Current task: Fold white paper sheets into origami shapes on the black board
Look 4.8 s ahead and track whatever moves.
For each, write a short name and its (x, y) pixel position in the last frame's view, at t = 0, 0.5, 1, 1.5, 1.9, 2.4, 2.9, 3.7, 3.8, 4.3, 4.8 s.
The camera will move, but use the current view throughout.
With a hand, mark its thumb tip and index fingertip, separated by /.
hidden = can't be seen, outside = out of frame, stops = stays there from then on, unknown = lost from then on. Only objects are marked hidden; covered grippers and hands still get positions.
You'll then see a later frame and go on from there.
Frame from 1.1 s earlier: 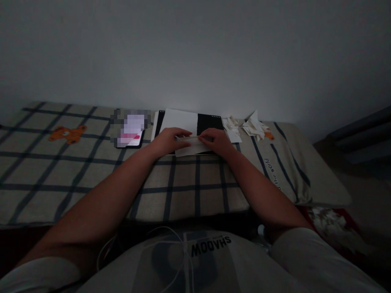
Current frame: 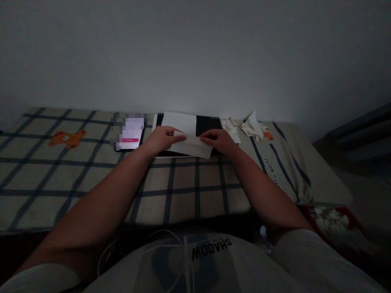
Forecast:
white folded paper sheet: (191, 146) (191, 148) (190, 153) (190, 153) (196, 136) (197, 142) (199, 143) (198, 146) (198, 146) (197, 149) (195, 146)
left hand: (187, 138)/(184, 137) (185, 140)/(183, 140) (191, 145)/(191, 146) (189, 146)/(187, 147) (194, 137)/(188, 138) (197, 140)/(193, 141) (196, 140)/(193, 140) (195, 139)/(191, 140) (194, 138)/(191, 138) stops
right hand: (201, 140)/(199, 139) (200, 141)/(198, 140) (197, 144)/(194, 144) (199, 138)/(197, 136) (198, 131)/(198, 131) (197, 134)/(198, 136) stops

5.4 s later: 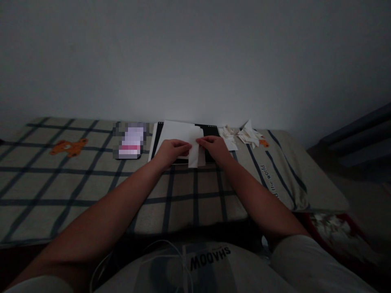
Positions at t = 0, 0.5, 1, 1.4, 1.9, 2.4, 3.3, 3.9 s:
white folded paper sheet: (195, 147) (195, 145) (194, 140) (194, 137) (193, 134) (191, 133) (188, 135) (193, 145)
left hand: (194, 146)/(190, 147) (193, 147)/(191, 148) (192, 146)/(190, 147) (190, 145)/(188, 146) (190, 144)/(189, 147) (190, 142)/(188, 147) (187, 140)/(184, 141) (192, 145)/(189, 147)
right hand: (196, 140)/(196, 143) (195, 142)/(196, 145) (195, 143)/(196, 145) (194, 145)/(195, 146) (194, 145)/(194, 146) (193, 145)/(194, 148) (192, 152)/(193, 151) (194, 145)/(194, 147)

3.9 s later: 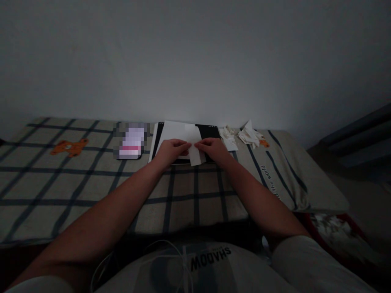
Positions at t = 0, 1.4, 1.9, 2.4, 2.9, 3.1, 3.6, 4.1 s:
white folded paper sheet: (194, 145) (195, 157) (195, 159) (196, 150) (195, 145) (192, 141) (188, 136) (186, 134)
left hand: (193, 145)/(190, 147) (192, 146)/(190, 147) (193, 147)/(189, 150) (192, 144)/(189, 146) (193, 145)/(189, 147) (190, 142)/(188, 145) (189, 140)/(186, 143) (187, 138)/(184, 142)

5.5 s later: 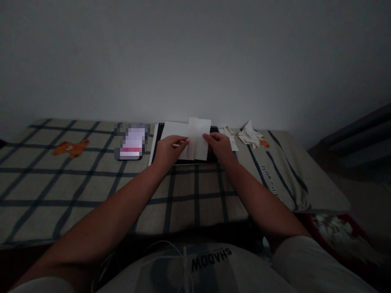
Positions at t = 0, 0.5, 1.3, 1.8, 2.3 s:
white folded paper sheet: (198, 138) (191, 141) (188, 137) (193, 144) (193, 145)
left hand: (189, 142)/(188, 140) (187, 141)/(189, 140) (192, 152)/(197, 138) (193, 142)/(195, 144) (192, 142)/(193, 143)
right hand: (203, 135)/(205, 141) (193, 147)/(194, 141) (193, 144)/(188, 142) (194, 141)/(196, 140) (194, 143)/(195, 143)

